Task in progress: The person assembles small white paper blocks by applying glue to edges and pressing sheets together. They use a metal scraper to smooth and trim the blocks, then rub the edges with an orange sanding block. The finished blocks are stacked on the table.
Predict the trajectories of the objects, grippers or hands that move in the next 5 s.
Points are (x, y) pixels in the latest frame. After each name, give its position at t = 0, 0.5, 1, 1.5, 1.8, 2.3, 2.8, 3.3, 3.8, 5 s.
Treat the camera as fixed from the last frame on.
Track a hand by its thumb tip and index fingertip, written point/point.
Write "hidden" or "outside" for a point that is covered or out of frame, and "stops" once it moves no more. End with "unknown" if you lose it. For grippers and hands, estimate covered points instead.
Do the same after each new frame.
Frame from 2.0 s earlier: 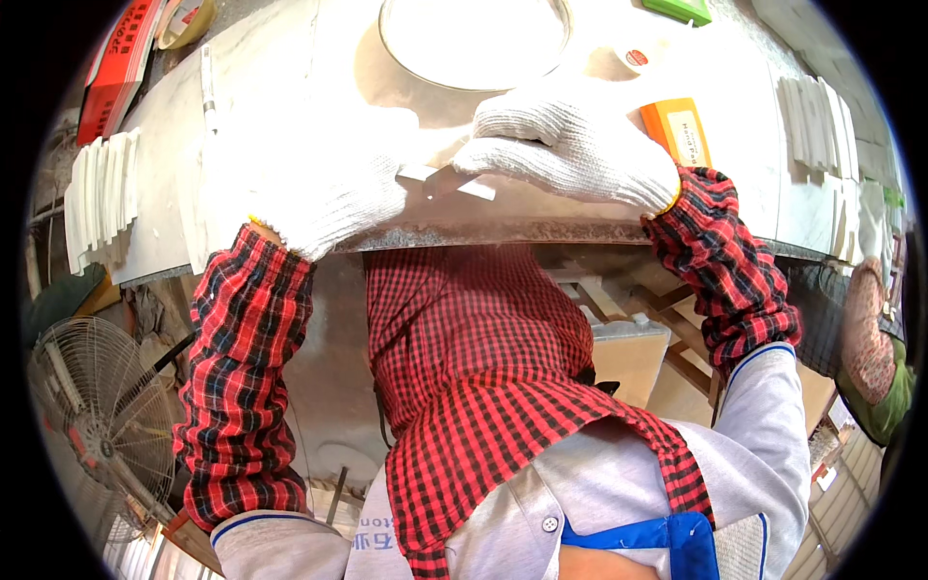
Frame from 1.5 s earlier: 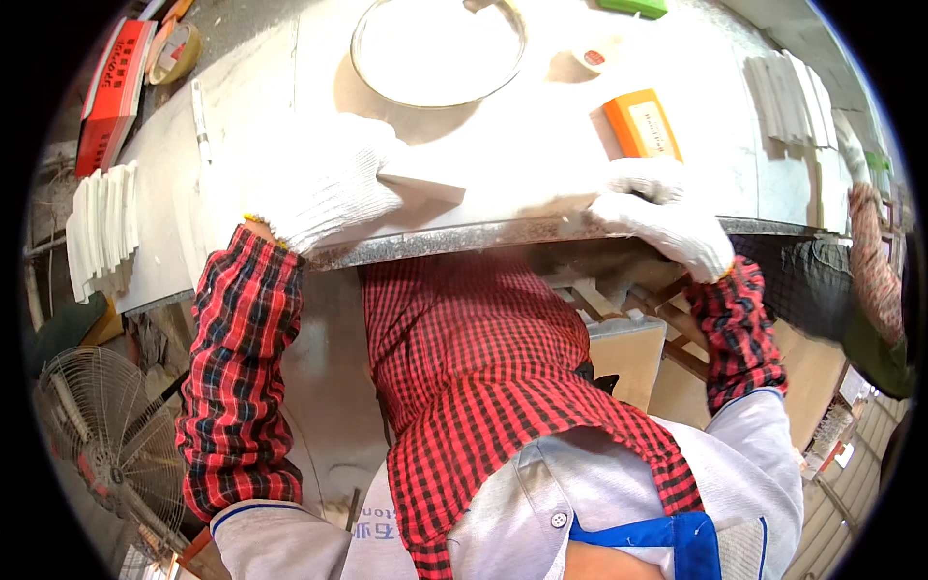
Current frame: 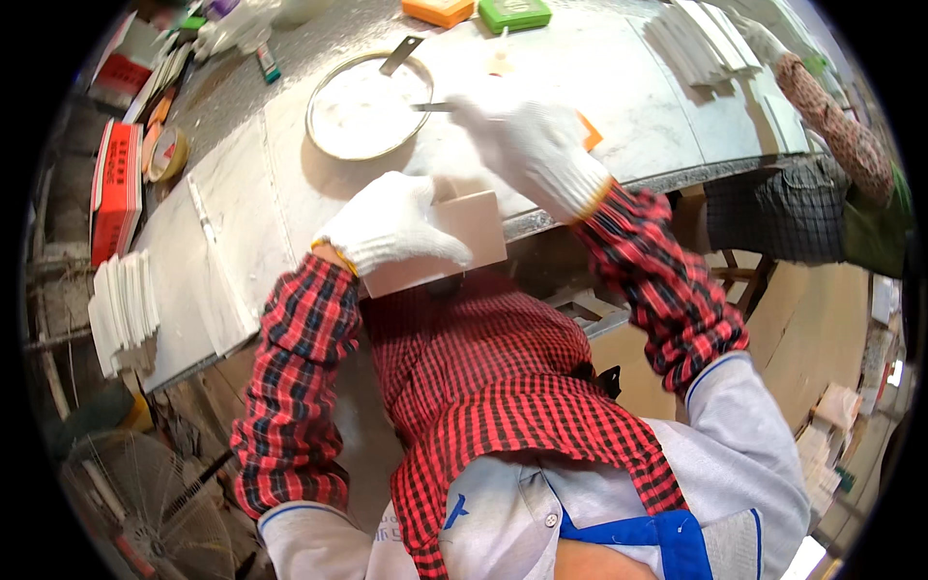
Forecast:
white rectangular tile: (435, 242) (493, 220) (517, 212) (584, 217) (587, 219) (581, 213) (576, 212) (573, 214) (570, 211) (566, 210)
orange sanding block: (587, 133) (562, 125) (650, 210) (632, 258) (629, 251) (622, 250) (631, 250) (615, 255) (616, 247) (615, 247)
long metal scraper blade: (438, 107) (413, 126) stops
left hand: (465, 251)/(446, 212) (521, 231)/(522, 177) (537, 248)/(554, 166) (573, 239)/(624, 203) (573, 244)/(628, 201) (570, 219)/(621, 193) (576, 222)/(623, 197) (567, 222)/(616, 197) (558, 220)/(615, 195) (559, 220)/(610, 197)
right hand: (469, 116)/(456, 98) (564, 133)/(575, 81) (665, 208)/(664, 186) (660, 259)/(653, 227) (661, 247)/(643, 221) (661, 241)/(648, 220) (654, 228)/(652, 221) (641, 229)/(640, 219) (654, 234)/(647, 218) (654, 231)/(643, 216)

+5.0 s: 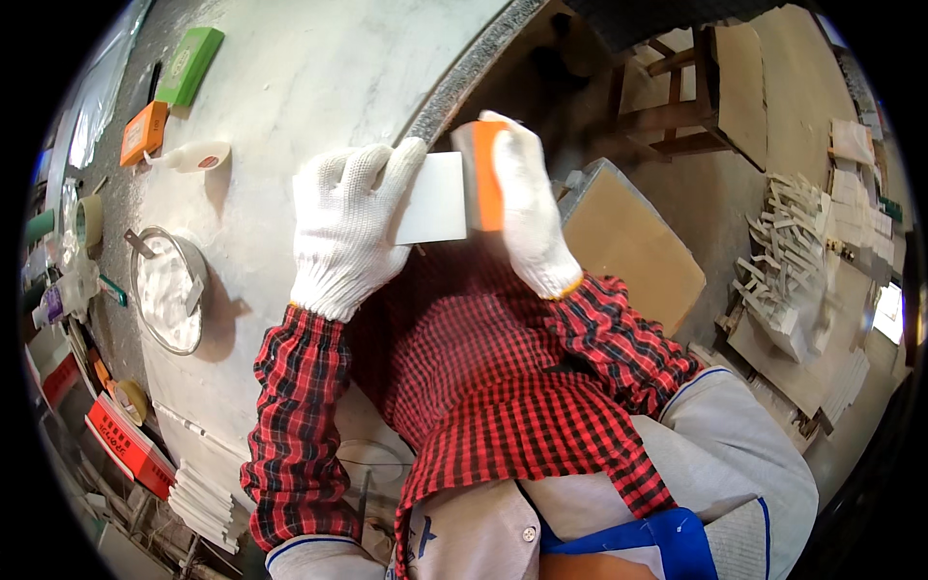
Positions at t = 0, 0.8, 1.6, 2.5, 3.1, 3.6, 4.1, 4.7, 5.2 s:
white rectangular tile: (384, 203) (386, 205) (385, 216) (375, 224) (383, 226) (383, 230) (386, 236) (380, 225) (381, 227)
orange sanding block: (481, 177) (478, 193) (486, 236) (498, 229) (463, 211) (466, 219) (484, 245) (470, 221) (483, 232)
left hand: (391, 211)/(418, 147) (391, 207)/(415, 151) (396, 219)/(415, 162) (364, 237)/(405, 169) (373, 237)/(406, 167) (370, 237)/(411, 169) (377, 238)/(413, 178) (372, 224)/(408, 170) (372, 230)/(411, 167)
right hand: (504, 139)/(486, 121) (488, 163)/(483, 150) (479, 216)/(495, 173) (476, 201)/(450, 191) (455, 193)/(442, 170) (453, 207)/(450, 172) (472, 233)/(468, 193) (464, 202)/(456, 182) (466, 224)/(463, 191)

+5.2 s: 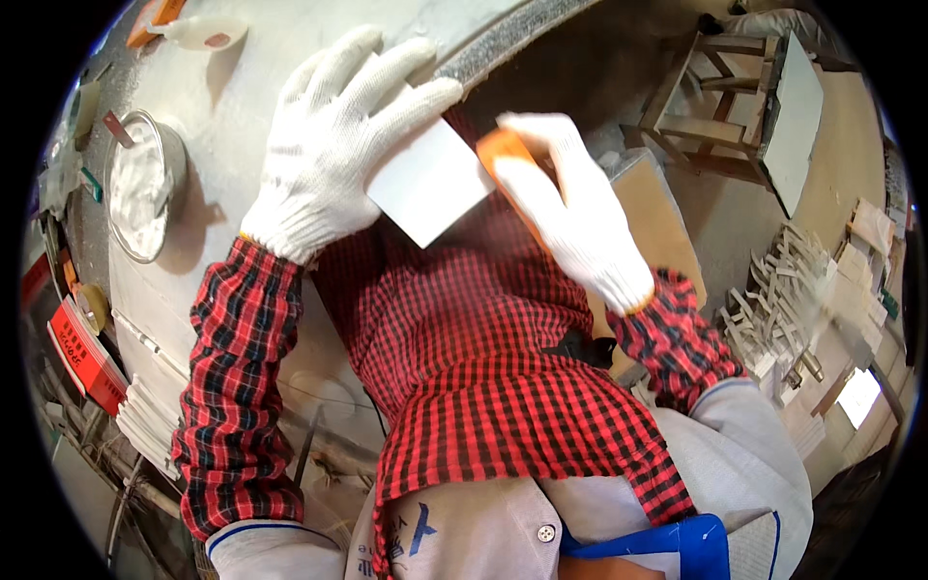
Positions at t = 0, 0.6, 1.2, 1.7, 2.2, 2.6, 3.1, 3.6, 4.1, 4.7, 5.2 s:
white rectangular tile: (397, 151) (394, 151) (400, 144) (396, 150) (411, 124) (428, 104) (424, 107) (342, 84) (321, 196) (315, 292) (288, 288)
orange sanding block: (518, 186) (513, 181) (532, 173) (486, 126) (581, 135) (531, 181) (548, 94) outside outside stops
left hand: (385, 153)/(453, 89) (403, 154)/(448, 91) (402, 148)/(453, 81) (384, 142)/(448, 83) (402, 130)/(437, 51) (437, 102)/(432, 33) (438, 109)/(439, 42) (385, 98)/(373, 37) (375, 225)/(364, 169) (305, 299)/(337, 214) (342, 291)/(323, 240)
right hand: (502, 171)/(506, 134) (488, 152)/(494, 123) (503, 180)/(527, 119) (476, 147)/(497, 96) (589, 98)/(579, 82) (538, 150)/(568, 107) (555, 71)/(564, 54) (547, 9)/outside (279, 318)/(183, 275) (336, 228)/(304, 127) (278, 322)/(249, 273)

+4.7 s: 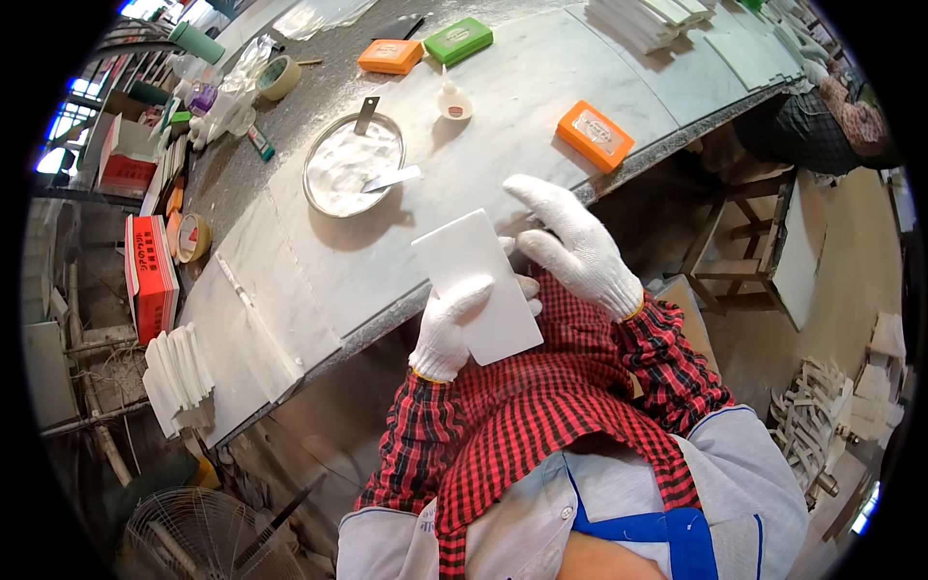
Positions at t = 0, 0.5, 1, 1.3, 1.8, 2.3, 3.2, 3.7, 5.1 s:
white rectangular tile: (477, 287) (443, 288) (444, 292) (449, 284) (436, 279) (429, 283) (416, 275) (418, 273) (446, 308)
left hand: (481, 281)/(503, 248) (470, 313)/(464, 275) (482, 302)/(478, 270) (481, 298)/(479, 263) (426, 281)/(420, 259) (395, 274)/(400, 253) (399, 277)/(380, 247) (401, 271)/(385, 238) (437, 332)/(420, 301)
right hand: (519, 243)/(516, 186) (455, 288)/(441, 255) (457, 285)/(442, 267) (457, 283)/(449, 260) (438, 266)/(436, 244) (448, 220)/(449, 205) (426, 253)/(417, 221) (426, 240)/(422, 209) (402, 178)/(394, 164)

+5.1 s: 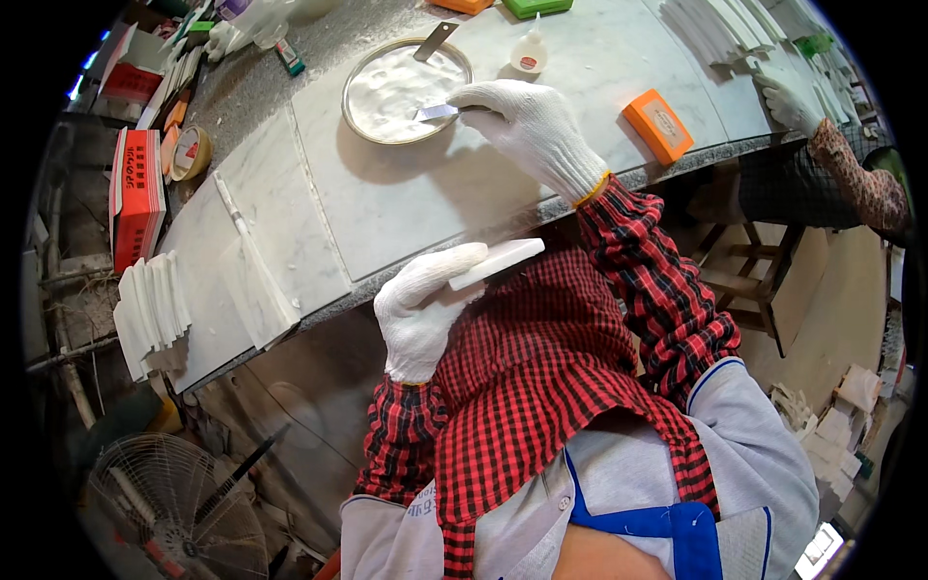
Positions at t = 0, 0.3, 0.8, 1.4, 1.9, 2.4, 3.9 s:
white rectangular tile: (493, 265) (485, 258) (464, 239) (458, 226) (473, 240) (498, 244) (551, 223)
long metal scraper blade: (447, 110) (454, 109) (446, 102) (447, 116) (465, 103) (456, 101) (456, 101)
left hand: (476, 290)/(466, 252) (463, 275)/(440, 231) (440, 241)/(423, 204) (432, 221)/(420, 188) (453, 256)/(439, 214) (476, 276)/(422, 220) (541, 260)/(541, 180)
right hand: (467, 115)/(459, 98) (472, 119)/(467, 92) (473, 95)/(474, 83) (470, 94)/(479, 114) (495, 85)/(493, 100) (546, 128)/(534, 126) (533, 161)/(503, 173)

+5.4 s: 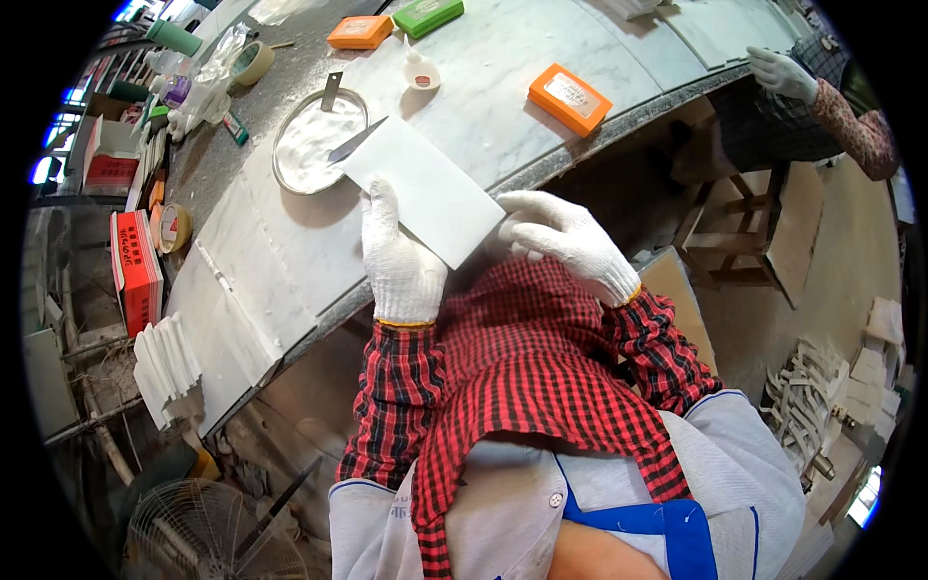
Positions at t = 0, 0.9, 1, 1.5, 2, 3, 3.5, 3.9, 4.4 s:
white rectangular tile: (423, 191) (475, 191) (480, 193) (460, 247) (405, 232) (393, 226) stops
long metal scraper blade: (357, 141) (357, 141) (357, 141) (357, 141) (357, 141) (366, 134) (356, 145) (359, 151) (354, 193)
left hand: (371, 182)/(389, 159) (461, 180)/(452, 158) (475, 182)/(448, 154) (408, 230)/(402, 191) (370, 237)/(351, 211) (343, 234)/(329, 213) (354, 228)/(337, 210) (348, 236)/(338, 213) (351, 235)/(340, 213)
right hand: (516, 225)/(500, 204) (498, 287)/(507, 199) (504, 278)/(501, 191) (515, 251)/(457, 246) (462, 159)/(469, 156) (397, 116)/(394, 114) (379, 124)/(377, 121) (379, 130)/(378, 133) (379, 168)/(380, 167)

